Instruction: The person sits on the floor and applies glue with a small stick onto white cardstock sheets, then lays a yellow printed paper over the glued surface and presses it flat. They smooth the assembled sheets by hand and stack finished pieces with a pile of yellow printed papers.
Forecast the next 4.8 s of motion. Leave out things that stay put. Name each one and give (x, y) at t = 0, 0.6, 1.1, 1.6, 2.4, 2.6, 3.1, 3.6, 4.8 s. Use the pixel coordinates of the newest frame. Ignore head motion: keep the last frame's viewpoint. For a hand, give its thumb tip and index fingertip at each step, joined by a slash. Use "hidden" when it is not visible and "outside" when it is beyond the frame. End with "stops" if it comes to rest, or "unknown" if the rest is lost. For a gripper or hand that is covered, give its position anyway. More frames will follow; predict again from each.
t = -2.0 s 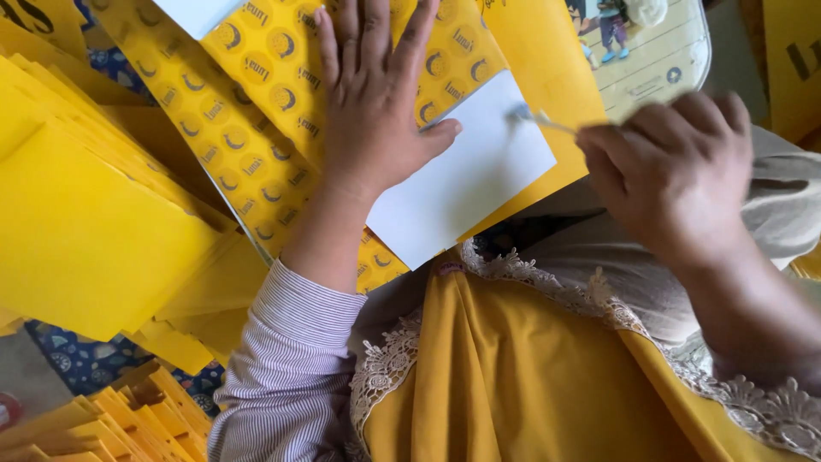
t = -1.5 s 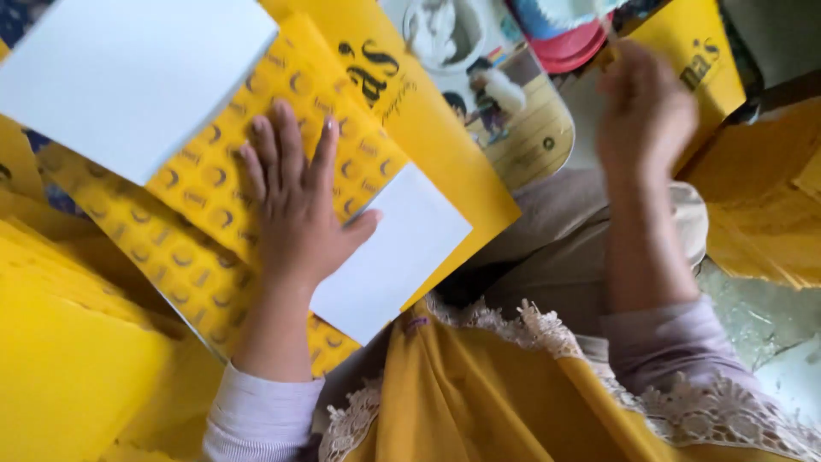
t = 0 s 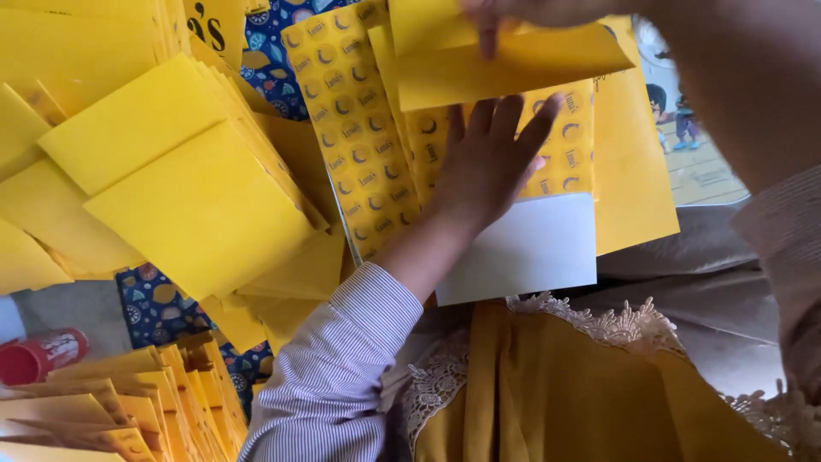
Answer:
yellow folded card box with white inside: (500, 141) (510, 138) (509, 139) (508, 135) (510, 128) (517, 117) (515, 101) (509, 102) (516, 107)
left hand: (534, 157)/(555, 98) (520, 171)/(540, 151) (479, 107)/(469, 52) (497, 117)/(469, 48) (510, 106)/(464, 35) (506, 103)/(463, 30) (491, 68)/(486, 57) (503, 157)/(475, 94) (449, 130)/(397, 92)

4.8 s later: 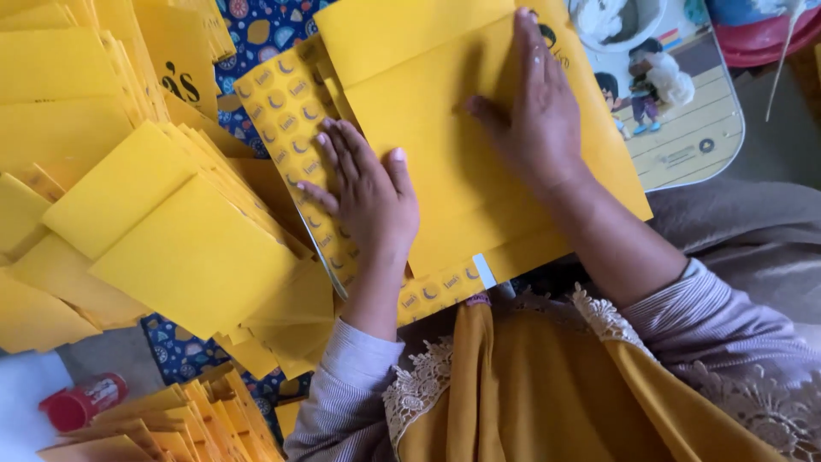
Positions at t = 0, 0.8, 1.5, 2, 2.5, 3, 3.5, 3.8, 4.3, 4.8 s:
yellow folded card box with white inside: (449, 122) (439, 103) stops
small crumpled white tissue: (670, 81) (511, 118) (382, 148) (614, 83) (622, 40) (631, 67) (639, 91) stops
larger crumpled white tissue: (599, 17) (599, 17) (599, 17) (599, 17) (599, 17) (605, 6) (466, 114) (413, 151) (364, 152) (465, 93)
left hand: (394, 153)/(339, 125) (392, 152)/(365, 115) (426, 162)/(318, 131) (426, 160)/(302, 143) (420, 168)/(336, 126) (421, 163)/(339, 121) (426, 159)/(323, 125) (425, 182)/(331, 124) (435, 206)/(332, 134) (435, 202)/(342, 130)
right hand: (474, 104)/(526, 21) (650, 25)/outside (407, 153)/(390, 144) (632, 87)/(637, 78) (647, 31)/(646, 16) (610, 18)/outside (487, 118)/(481, 87) (430, 156)/(416, 140) (386, 160)/(376, 146) (484, 119)/(479, 107)

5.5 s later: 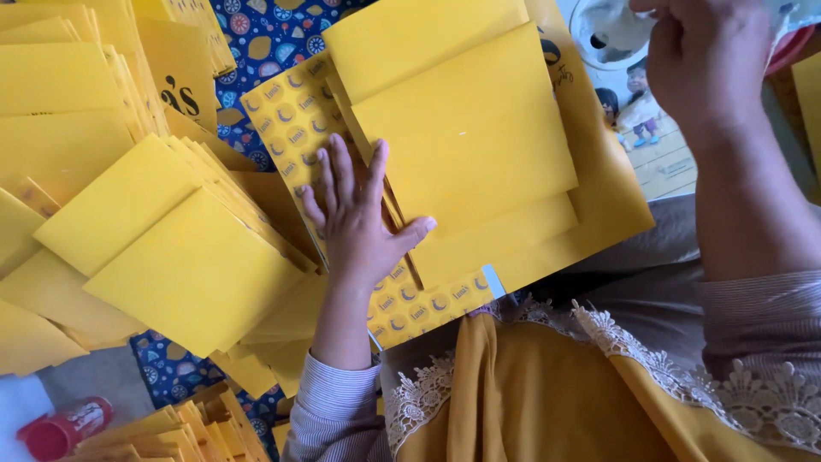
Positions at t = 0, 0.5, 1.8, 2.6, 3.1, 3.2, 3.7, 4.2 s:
larger crumpled white tissue: (625, 22) (625, 46) (591, 50) stops
left hand: (431, 222)/(378, 144) (431, 224)/(378, 144) (429, 225)/(376, 148) (450, 154)/(426, 101) (463, 160)/(423, 107) (455, 167)/(423, 104) (436, 148)/(353, 121) (414, 147)/(353, 122)
right hand: (680, 8)/outside (662, 50)/(629, 12) outside (449, 169)/(461, 78) (480, 148)/(483, 72) (435, 210)/(451, 105) (444, 150)/(491, 72) (484, 123)/(546, 48)

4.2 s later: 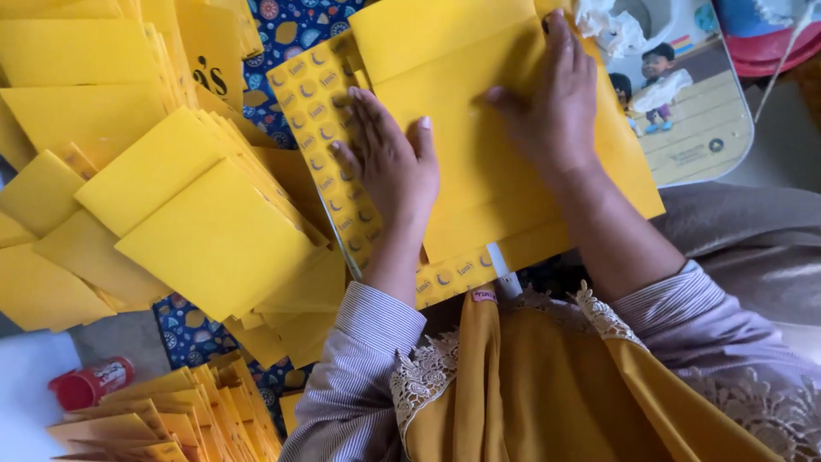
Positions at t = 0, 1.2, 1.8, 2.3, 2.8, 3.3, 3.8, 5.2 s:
left hand: (421, 121)/(363, 95) (419, 129)/(403, 88) (459, 109)/(420, 62) (454, 131)/(441, 74) (415, 118)/(394, 75) (377, 135)/(350, 86) (352, 150)/(320, 108) (466, 113)/(411, 53)
right hand: (492, 99)/(556, 21) (467, 120)/(496, 44) (481, 115)/(518, 40) (429, 173)/(446, 81) (469, 128)/(510, 39) (459, 134)/(505, 49) (468, 132)/(501, 47) (478, 94)/(509, 18)

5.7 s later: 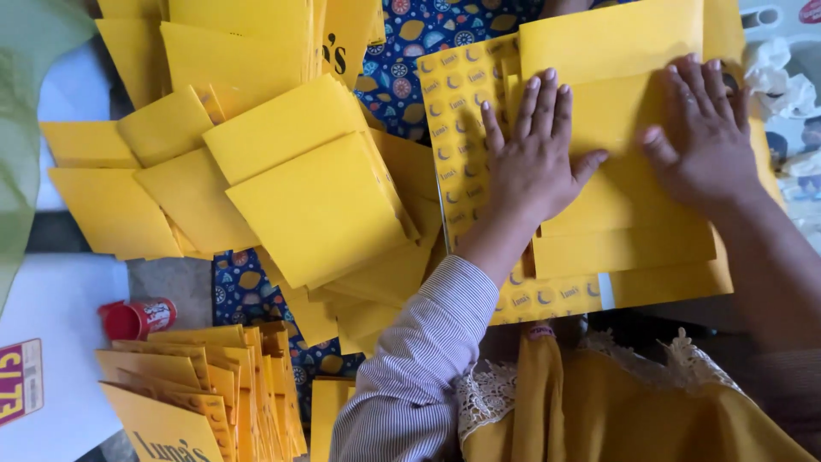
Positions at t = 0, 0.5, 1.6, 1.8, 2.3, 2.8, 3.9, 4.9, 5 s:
yellow folded card box with white inside: (616, 118) (616, 118) (616, 118) (616, 118) (616, 118) (616, 118) (599, 150) (324, 177) (333, 184)
yellow folded card box with white inside: hidden hidden hidden hidden hidden hidden (632, 291) (653, 186) (673, 183)
left hand: (604, 147)/(559, 87) (606, 158)/(572, 90) (601, 171)/(568, 111) (601, 172)/(564, 107) (615, 201)/(583, 119) (600, 191)/(560, 130) (519, 312)/(464, 202) (358, 186)/(304, 164) (323, 196)/(284, 180)
right hand: (637, 132)/(672, 71) (600, 207)/(644, 116) (630, 151)/(670, 84) (629, 150)/(666, 85) (600, 205)/(644, 112) (655, 188)/(690, 102) (660, 203)/(706, 138) (596, 258)/(588, 244) (672, 236)/(676, 225)

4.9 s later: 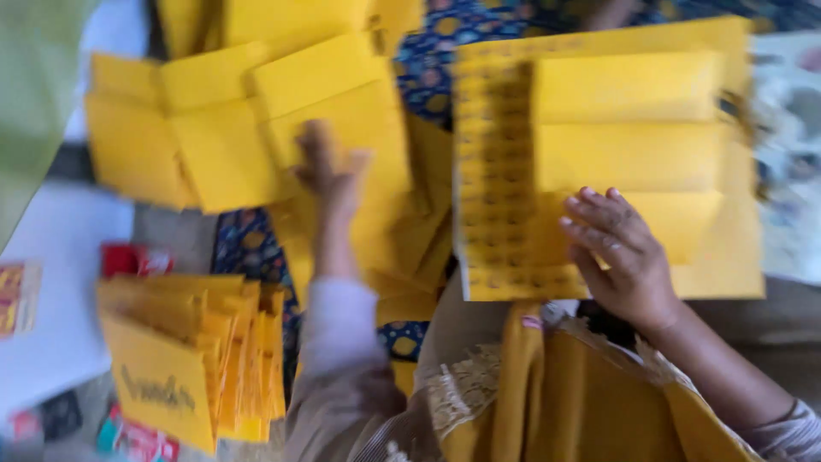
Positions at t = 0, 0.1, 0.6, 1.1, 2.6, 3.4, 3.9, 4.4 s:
yellow folded card box with white inside: (626, 160) (645, 162) (655, 193) (677, 230) (712, 208) (636, 189) (647, 187) (682, 185)
left hand: (367, 155)/(320, 123) (333, 153)/(299, 131) (552, 281)/(544, 230) (609, 222)/(633, 188) (577, 232)/(575, 169) (548, 239)/(528, 171) (551, 234)/(532, 167) (528, 226)/(519, 183)
right hand: (575, 243)/(569, 226) (645, 231)/(650, 219) (720, 326)/(687, 312) (632, 367)/(644, 336) (708, 299)/(724, 259) outside outside outside

